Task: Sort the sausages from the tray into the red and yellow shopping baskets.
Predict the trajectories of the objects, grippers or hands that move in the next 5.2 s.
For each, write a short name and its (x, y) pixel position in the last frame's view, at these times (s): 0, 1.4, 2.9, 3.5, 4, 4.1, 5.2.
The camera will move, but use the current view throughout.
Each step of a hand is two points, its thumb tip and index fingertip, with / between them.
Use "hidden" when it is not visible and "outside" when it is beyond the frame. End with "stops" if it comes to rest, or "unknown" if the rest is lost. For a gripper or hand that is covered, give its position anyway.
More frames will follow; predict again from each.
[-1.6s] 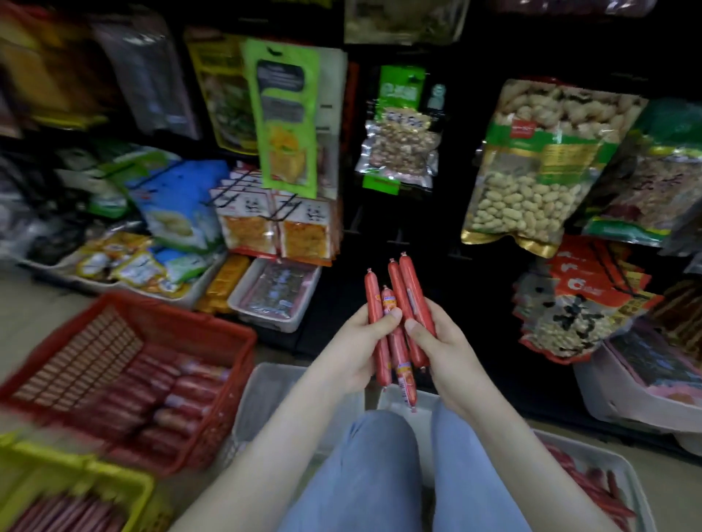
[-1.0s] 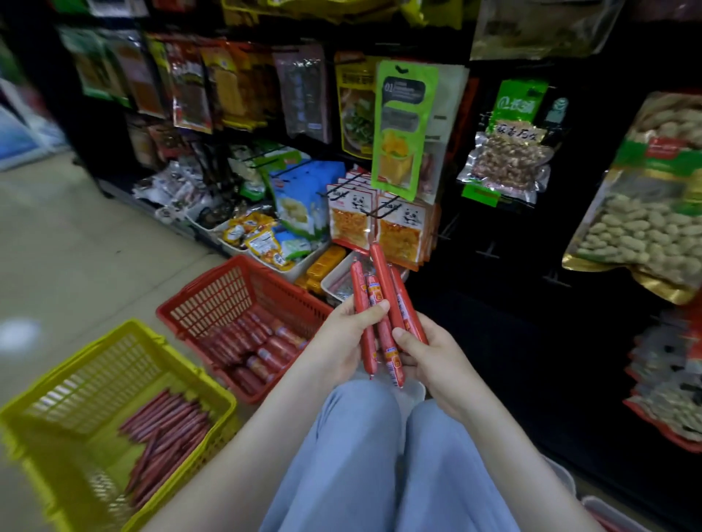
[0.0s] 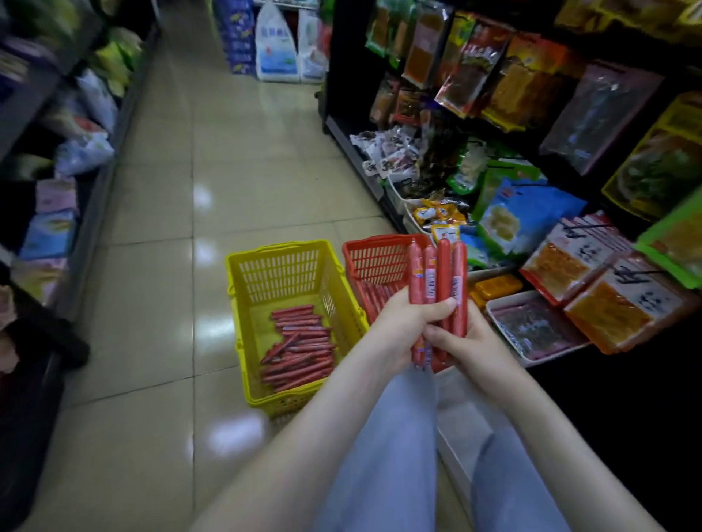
bunch of four red sausages: (437, 294) (301, 366) hidden hidden hidden hidden hidden
left hand: (452, 305)/(454, 286) (300, 376)/(289, 356) outside outside outside outside outside
right hand: (423, 330)/(427, 294) (308, 376)/(299, 354) outside outside outside outside outside

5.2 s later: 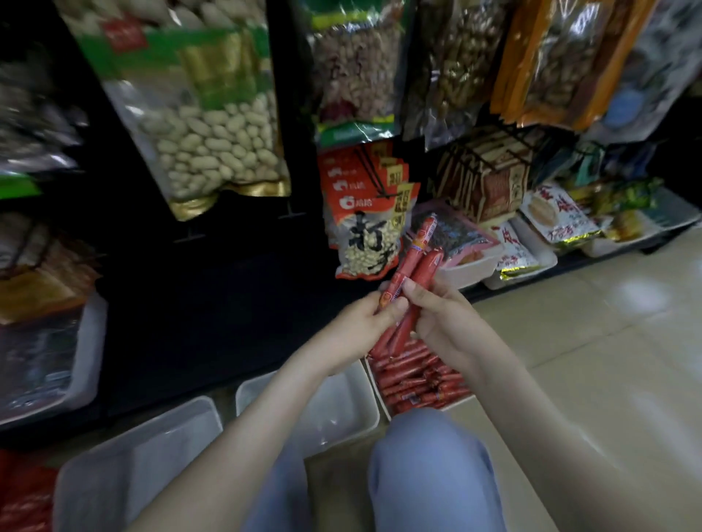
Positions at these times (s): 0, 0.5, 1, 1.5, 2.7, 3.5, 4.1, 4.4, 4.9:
bunch of four red sausages: (406, 287) (260, 332) outside hidden outside hidden hidden hidden hidden
left hand: (404, 299)/(408, 308) (252, 370)/(273, 365) outside/(4, 493) unknown
right hand: (400, 283)/(388, 279) (235, 308)/(241, 303) outside unknown

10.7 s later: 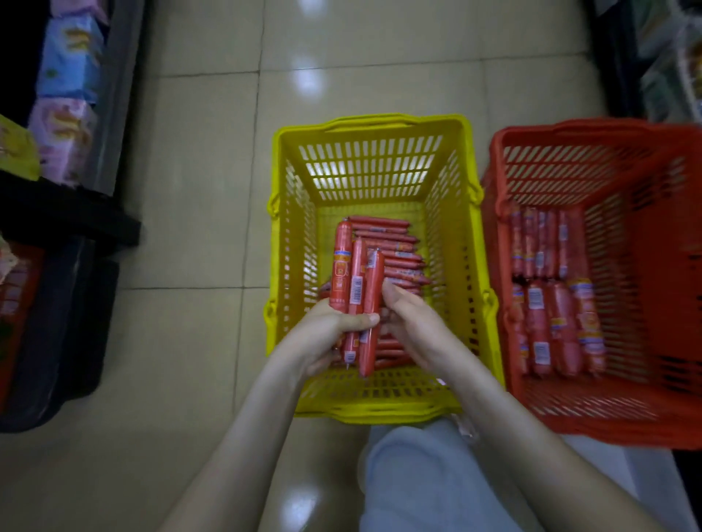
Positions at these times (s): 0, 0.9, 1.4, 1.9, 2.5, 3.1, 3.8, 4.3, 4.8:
bunch of mixed red sausages: (360, 296) (514, 239) hidden hidden hidden hidden hidden hidden hidden
thick red sausage: (340, 274) (462, 215) (513, 219) (507, 221) hidden hidden hidden hidden hidden
left hand: (380, 322)/(385, 302) (469, 234)/(467, 248) (511, 249)/(496, 243) (512, 269)/(511, 220) outside outside outside outside outside
right hand: (370, 293)/(357, 293) (499, 249)/(519, 225) (497, 235)/(501, 212) (490, 249)/(517, 214) outside outside outside outside outside

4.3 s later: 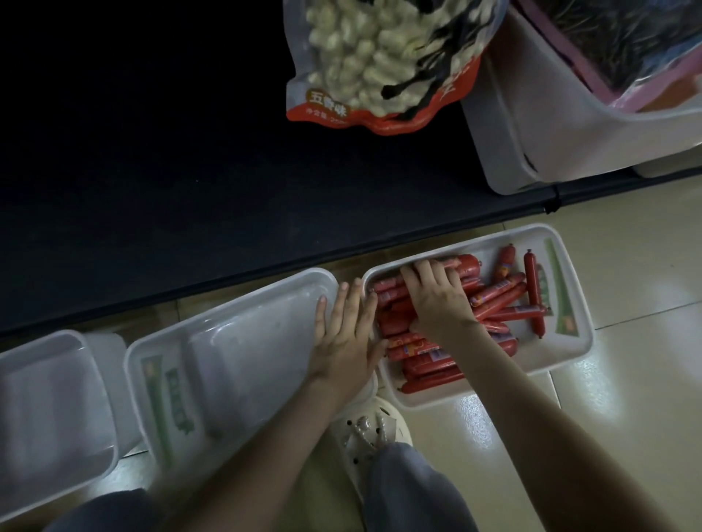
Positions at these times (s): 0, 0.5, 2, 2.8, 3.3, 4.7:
left hand: (383, 330)/(365, 294) (378, 346)/(369, 306) (449, 351)/(464, 313) unknown
right hand: (413, 317)/(405, 264) (413, 318)/(414, 268) (536, 346)/(543, 271) unknown

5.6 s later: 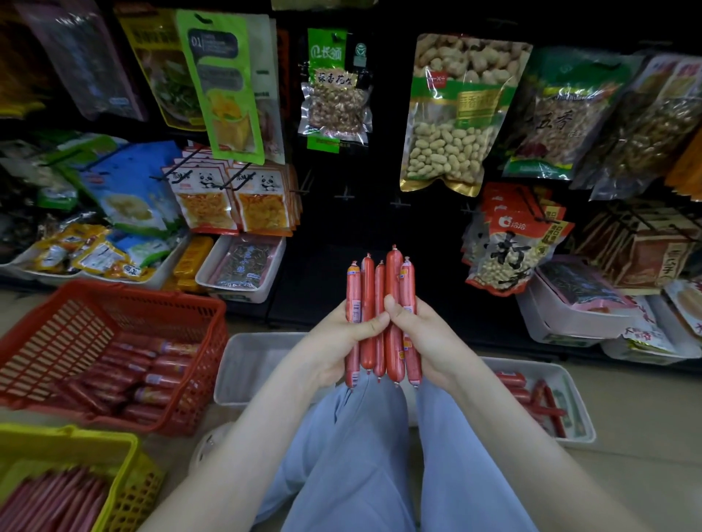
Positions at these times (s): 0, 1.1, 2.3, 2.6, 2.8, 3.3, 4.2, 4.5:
bunch of five red sausages: (382, 318) (70, 354) outside outside outside outside (65, 420) (60, 424)
thick red sausage: (395, 313) (87, 342) outside outside outside (108, 366) hidden hidden
left hand: (390, 314)/(395, 298) (96, 352)/(85, 327) outside outside outside (4, 414)/(11, 411) (59, 408)/(66, 396) (50, 415)/(76, 405)
right hand: (384, 294)/(367, 288) (57, 317)/(40, 333) outside outside outside (117, 373)/(108, 358) (73, 410)/(55, 401) (59, 420)/(44, 415)

